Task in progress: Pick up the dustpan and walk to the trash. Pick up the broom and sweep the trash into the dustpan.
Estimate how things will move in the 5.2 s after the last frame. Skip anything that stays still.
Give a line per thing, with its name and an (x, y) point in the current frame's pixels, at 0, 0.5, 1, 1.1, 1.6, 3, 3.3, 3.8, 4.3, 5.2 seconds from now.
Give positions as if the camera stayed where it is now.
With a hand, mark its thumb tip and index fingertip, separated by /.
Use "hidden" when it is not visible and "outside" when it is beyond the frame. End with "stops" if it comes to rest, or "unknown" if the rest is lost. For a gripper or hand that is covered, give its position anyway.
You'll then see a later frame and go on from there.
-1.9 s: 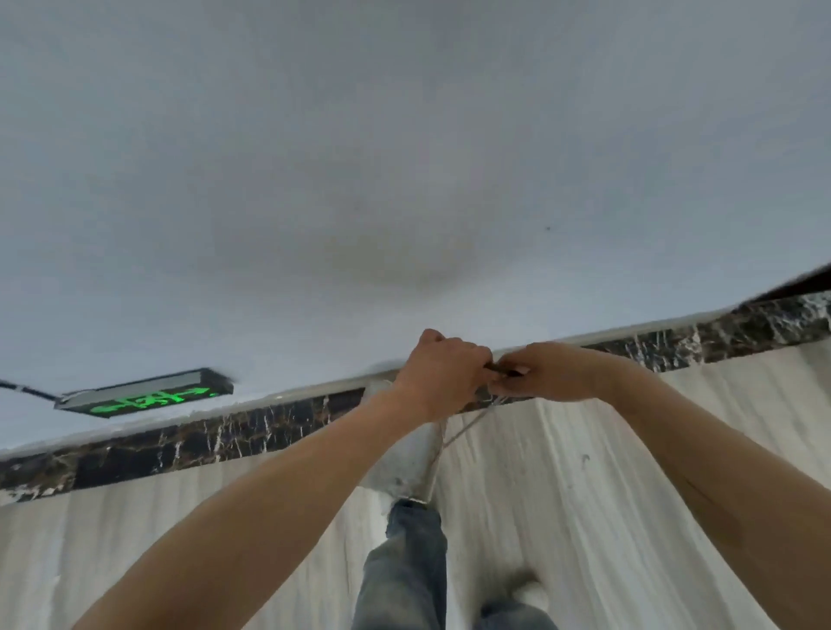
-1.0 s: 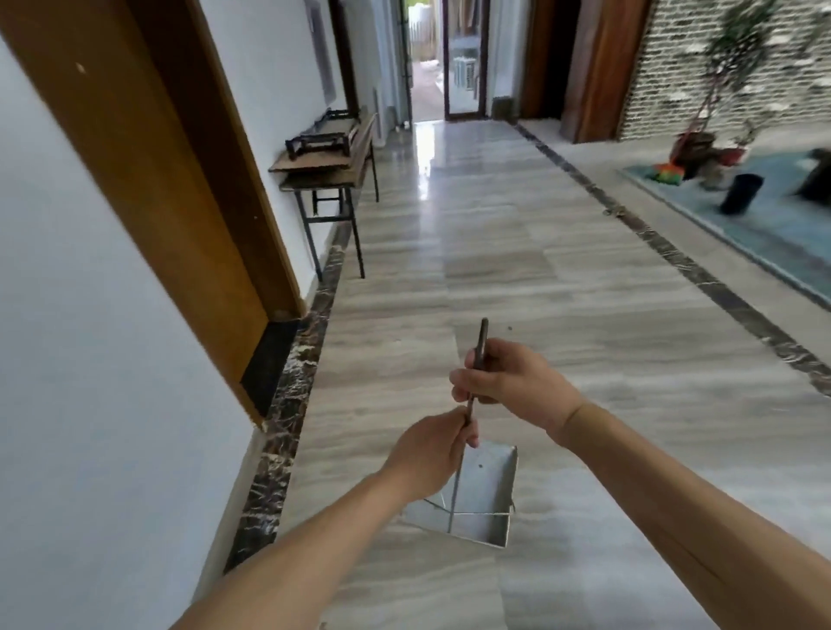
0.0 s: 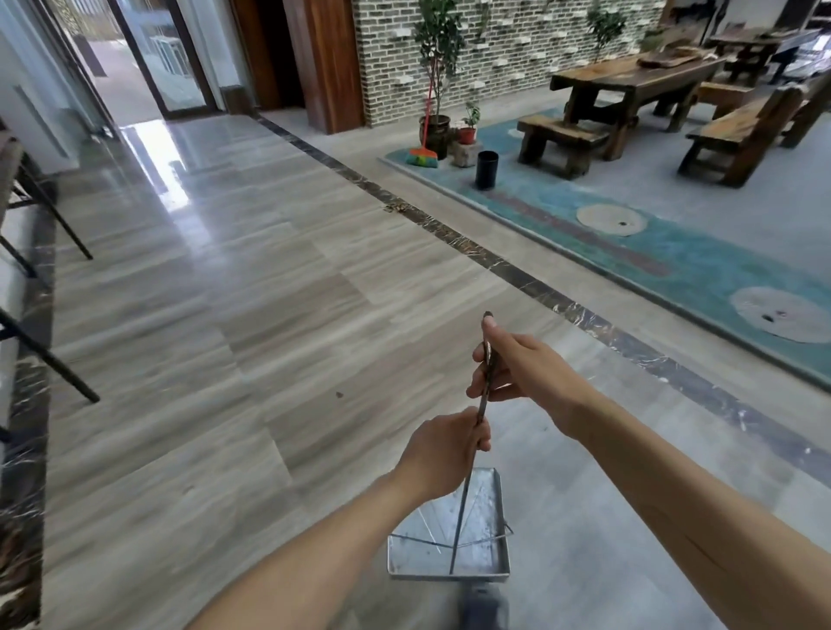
long-handled metal dustpan: (452, 530) (441, 369) (427, 299) (421, 283) (398, 241) (382, 179) (377, 175) (388, 196) (385, 192) hidden
left hand: (472, 416)/(479, 434) (453, 248)/(457, 264) (423, 185)/(426, 198) (417, 174)/(420, 187) (396, 145)/(398, 153) (378, 111)/(379, 114) (382, 125)/(382, 130) (380, 152)/(381, 156) (366, 141)/(367, 145) (344, 71)/(343, 70)
right hand: (479, 311)/(471, 355) (450, 173)/(449, 200) (412, 130)/(414, 148) (406, 123)/(408, 139) (388, 103)/(389, 114) (376, 86)/(374, 98) (380, 104)/(379, 112) (381, 138)/(381, 144) (382, 138)/(382, 144) (361, 75)/(365, 75)

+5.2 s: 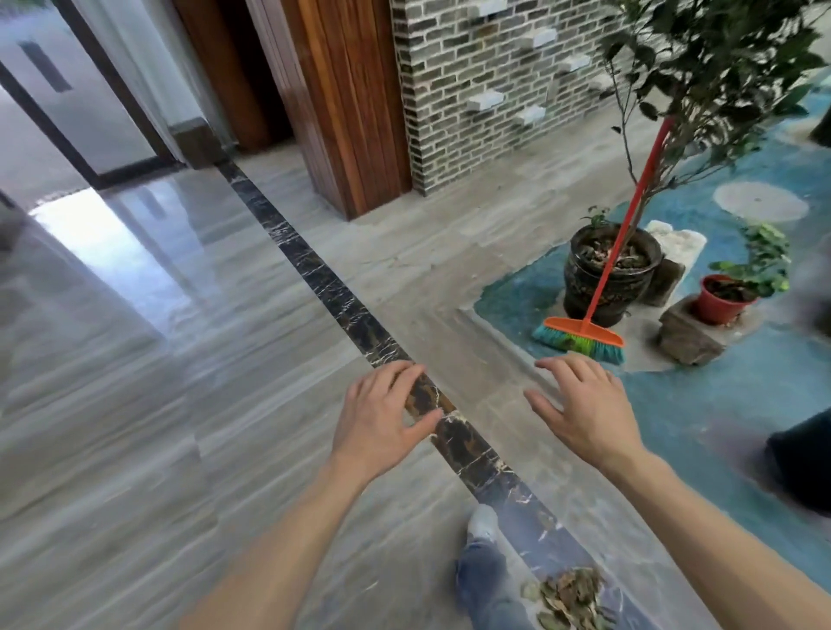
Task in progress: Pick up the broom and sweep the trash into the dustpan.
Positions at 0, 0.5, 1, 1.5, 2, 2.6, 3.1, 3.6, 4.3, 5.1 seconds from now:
red broom with green bristles: (625, 231) (625, 231) (625, 231) (625, 231) (626, 231) (603, 238) (603, 243) (606, 333) (534, 447) (514, 575)
left hand: (441, 397)/(427, 355) (506, 220)/(503, 203) (553, 157)/(560, 152) (621, 145)/(636, 137) (624, 155)/(638, 158) (620, 159)/(620, 166) (615, 163)/(615, 172) (586, 256)/(591, 262) (522, 378)/(514, 367) (491, 570)/(486, 565)
right hand: (529, 385)/(540, 363) (563, 229)/(577, 221) (593, 157)/(612, 152) (649, 100)/(668, 89) (674, 108)/(683, 113) (660, 122)/(673, 123) (643, 185)/(658, 189) (549, 338)/(566, 359) (558, 415)/(557, 414) (530, 553)/(539, 555)

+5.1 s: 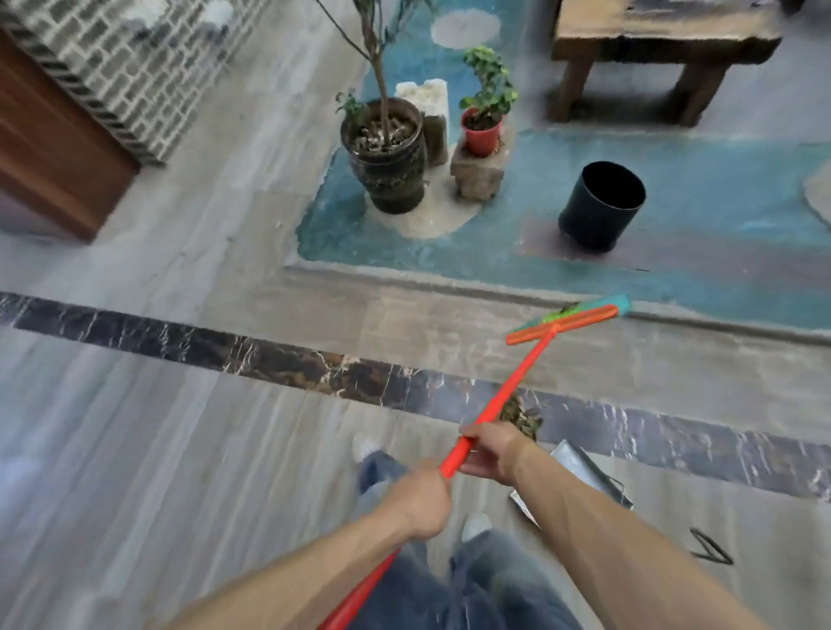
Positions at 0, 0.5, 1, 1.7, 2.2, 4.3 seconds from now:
long-handled metal dustpan: (584, 474) (584, 474) (584, 474) (570, 509) (572, 502) (643, 534)
red broom with green bristles: (461, 452) (489, 580) (551, 601) (548, 562) (540, 616) (671, 625)
pile of dry leaves: (519, 418) (519, 418) (519, 418) (519, 418) (523, 456) (649, 553)
left hand: (435, 486)/(431, 482) outside (557, 621)/(555, 618) (549, 591)/(547, 605) outside outside
right hand: (458, 439)/(465, 435) (484, 564)/(486, 554) (655, 544)/(660, 490) (630, 491)/(654, 526) (610, 477)/(630, 510) (737, 501)/(752, 532)

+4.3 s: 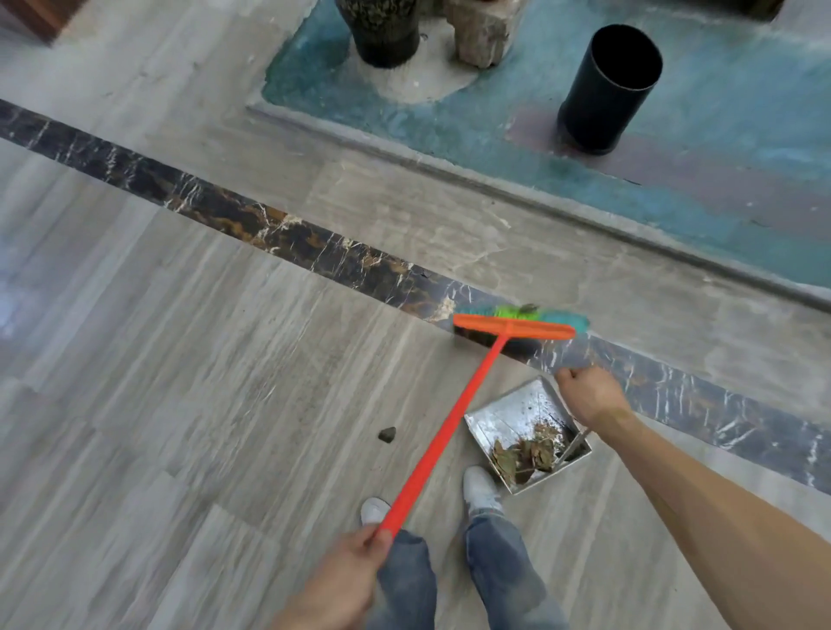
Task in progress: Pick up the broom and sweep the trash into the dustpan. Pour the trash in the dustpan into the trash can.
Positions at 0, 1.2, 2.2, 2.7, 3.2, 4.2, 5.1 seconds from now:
long-handled metal dustpan: (526, 435) (548, 444) (578, 507) (626, 506) (600, 407) (507, 149) outside
red broom with green bristles: (431, 455) (352, 497) outside outside (336, 502) (313, 139) outside
pile of dry leaves: (526, 453) (549, 459) (585, 488) (587, 475) (548, 383) (510, 257) (677, 23)
left hand: (388, 490)/(401, 503) (318, 597)/(337, 621) outside outside (337, 521)/(324, 567) (315, 162)/(303, 171) (426, 17)/outside
right hand: (570, 369)/(571, 400) (600, 392)/(611, 425) (588, 480)/(618, 507) (718, 480)/(759, 529) (702, 312)/(724, 305) outside outside

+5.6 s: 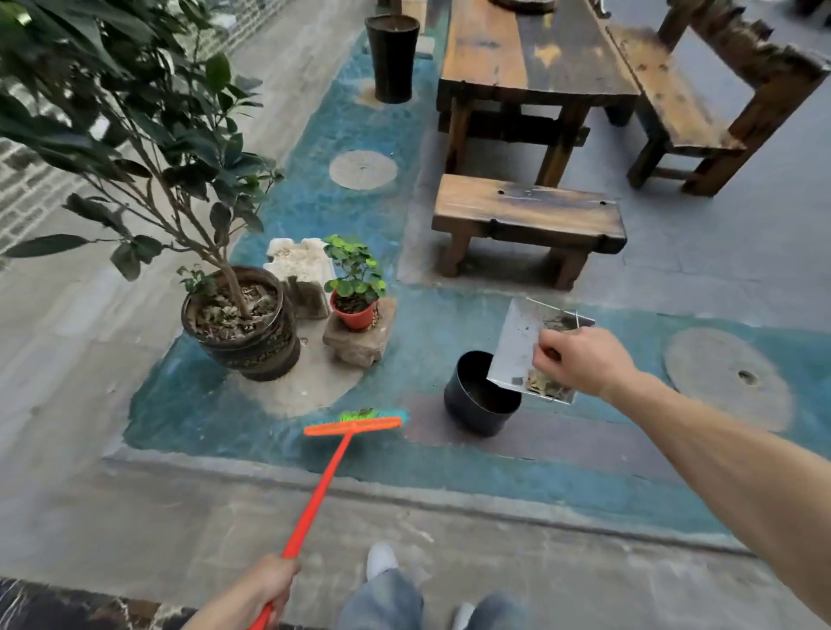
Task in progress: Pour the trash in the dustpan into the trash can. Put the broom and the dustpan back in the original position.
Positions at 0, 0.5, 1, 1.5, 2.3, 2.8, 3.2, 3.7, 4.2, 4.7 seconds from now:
long-handled metal dustpan: (530, 346) (503, 342) (498, 341) (497, 345) (487, 349) (479, 352) (476, 353) hidden hidden hidden
red broom with green bristles: (301, 530) (299, 519) (309, 515) (319, 511) (311, 524) (301, 530) (301, 536) hidden hidden hidden
pile of dry leaves: (548, 382) (516, 336) (494, 355) (490, 373) hidden hidden hidden hidden hidden hidden
left hand: (291, 571)/(287, 589) (289, 559)/(282, 577) (303, 547)/(299, 561) (316, 538)/(311, 549) (308, 557)/(306, 574) (298, 560)/(297, 575) (299, 557)/(298, 576) unknown
right hand: (541, 350)/(561, 361) (499, 390)/(515, 393) (460, 422)/(464, 424) (460, 459)/(460, 467) (469, 483)/(473, 496) (477, 462)/(478, 469) (472, 442)/(479, 451) unknown

